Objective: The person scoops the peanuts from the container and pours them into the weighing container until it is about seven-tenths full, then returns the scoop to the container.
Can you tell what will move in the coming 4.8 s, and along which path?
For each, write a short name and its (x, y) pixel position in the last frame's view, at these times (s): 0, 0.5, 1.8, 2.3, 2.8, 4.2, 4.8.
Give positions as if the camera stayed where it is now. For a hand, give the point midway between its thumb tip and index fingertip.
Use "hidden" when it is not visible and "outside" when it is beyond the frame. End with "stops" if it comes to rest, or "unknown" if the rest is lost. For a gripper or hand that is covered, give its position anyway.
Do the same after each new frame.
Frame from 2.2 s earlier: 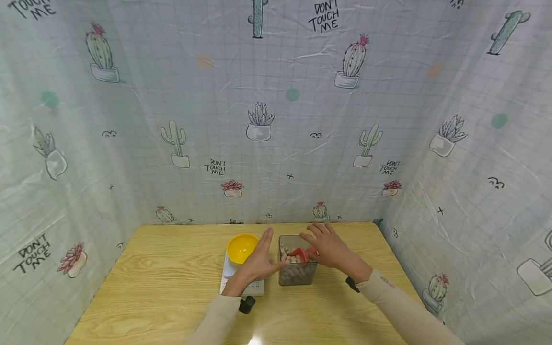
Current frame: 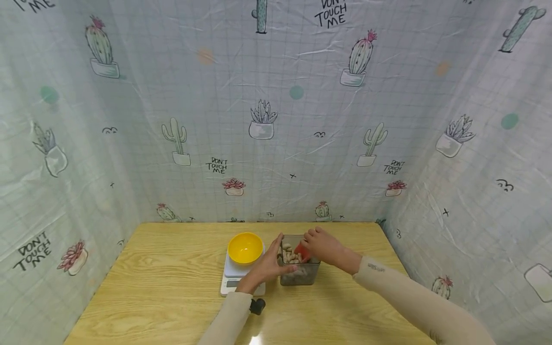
red plastic scoop: (303, 251) (298, 251) (300, 249) (300, 243) (306, 239) (276, 230) (261, 237)
left hand: (288, 250) (288, 249) (288, 249) (287, 249) (288, 248) (242, 243) (239, 250)
right hand: (307, 247) (302, 249) (306, 250) (309, 244) (316, 240) (283, 230) (269, 236)

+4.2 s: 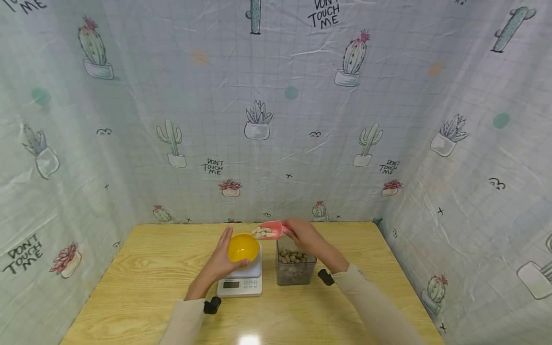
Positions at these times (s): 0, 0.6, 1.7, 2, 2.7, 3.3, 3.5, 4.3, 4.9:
red plastic scoop: (272, 230) (257, 237) (264, 228) (275, 229) (297, 234) (299, 244) (301, 244) stops
left hand: (238, 244) (235, 251) (235, 249) (240, 240) (279, 245) (284, 249) stops
right hand: (279, 231) (265, 236) (272, 229) (284, 230) (307, 237) (310, 243) (309, 241) (305, 244) (304, 242)

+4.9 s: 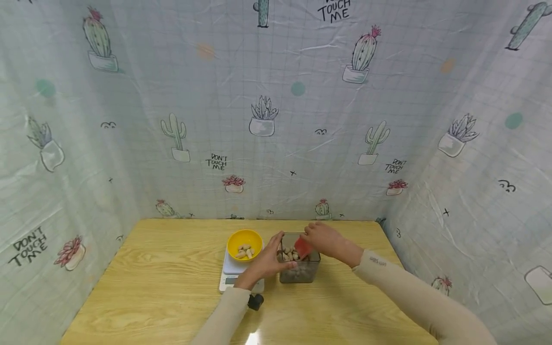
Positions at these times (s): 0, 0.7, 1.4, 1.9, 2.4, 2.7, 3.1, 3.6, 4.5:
red plastic scoop: (304, 246) (302, 246) (297, 249) (297, 249) (298, 248) (298, 244) (298, 244) (302, 242) (307, 233)

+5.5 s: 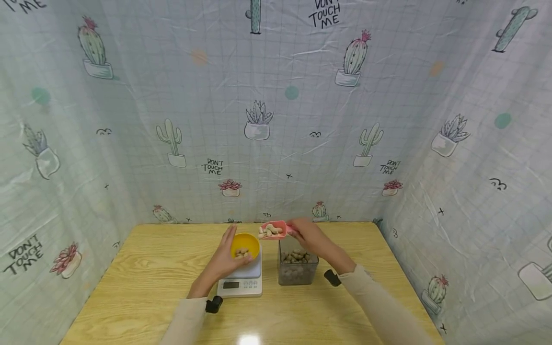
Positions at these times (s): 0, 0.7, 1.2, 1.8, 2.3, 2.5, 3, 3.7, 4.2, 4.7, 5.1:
red plastic scoop: (275, 230) (260, 239) (255, 240) (262, 230) (279, 226) (288, 228) (304, 240) (308, 252) (304, 255) (298, 254) (295, 255)
left hand: (241, 242) (237, 252) (237, 252) (235, 250) (240, 238) (252, 237) (284, 249) (288, 251) stops
right hand: (284, 231) (268, 237) (262, 238) (266, 226) (289, 226) (298, 230) (315, 242) (311, 247) (309, 252) (303, 253) (299, 254)

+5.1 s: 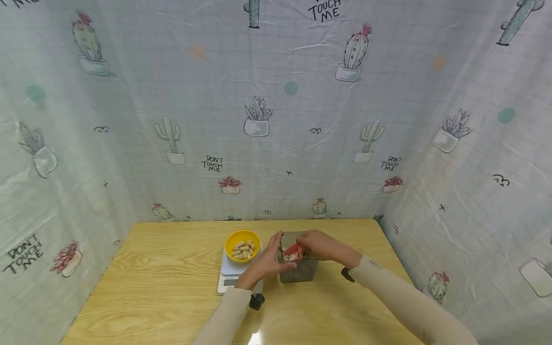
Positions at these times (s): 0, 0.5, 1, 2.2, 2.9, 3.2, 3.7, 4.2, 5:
red plastic scoop: (294, 252) (296, 249) (297, 244) (303, 241) (301, 232) (296, 227) (282, 224) (270, 229) (257, 239)
left hand: (288, 248) (288, 249) (288, 249) (286, 245) (258, 235) (247, 236) (238, 245) stops
right hand: (299, 252) (302, 248) (306, 245) (315, 243) (312, 234) (306, 229) (292, 225) (279, 230) (264, 238)

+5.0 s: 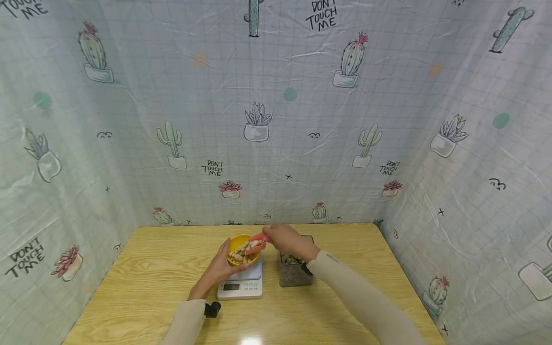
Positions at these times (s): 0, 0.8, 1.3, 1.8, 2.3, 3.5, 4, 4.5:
red plastic scoop: (256, 242) (260, 236) (265, 238) (284, 237) (303, 240) (303, 249) (297, 252) (296, 254)
left hand: (236, 252) (236, 252) (236, 248) (249, 243) (281, 249) (287, 251) stops
right hand: (263, 241) (264, 232) (275, 239) (295, 240) (314, 243) (308, 245) (302, 249) (299, 250)

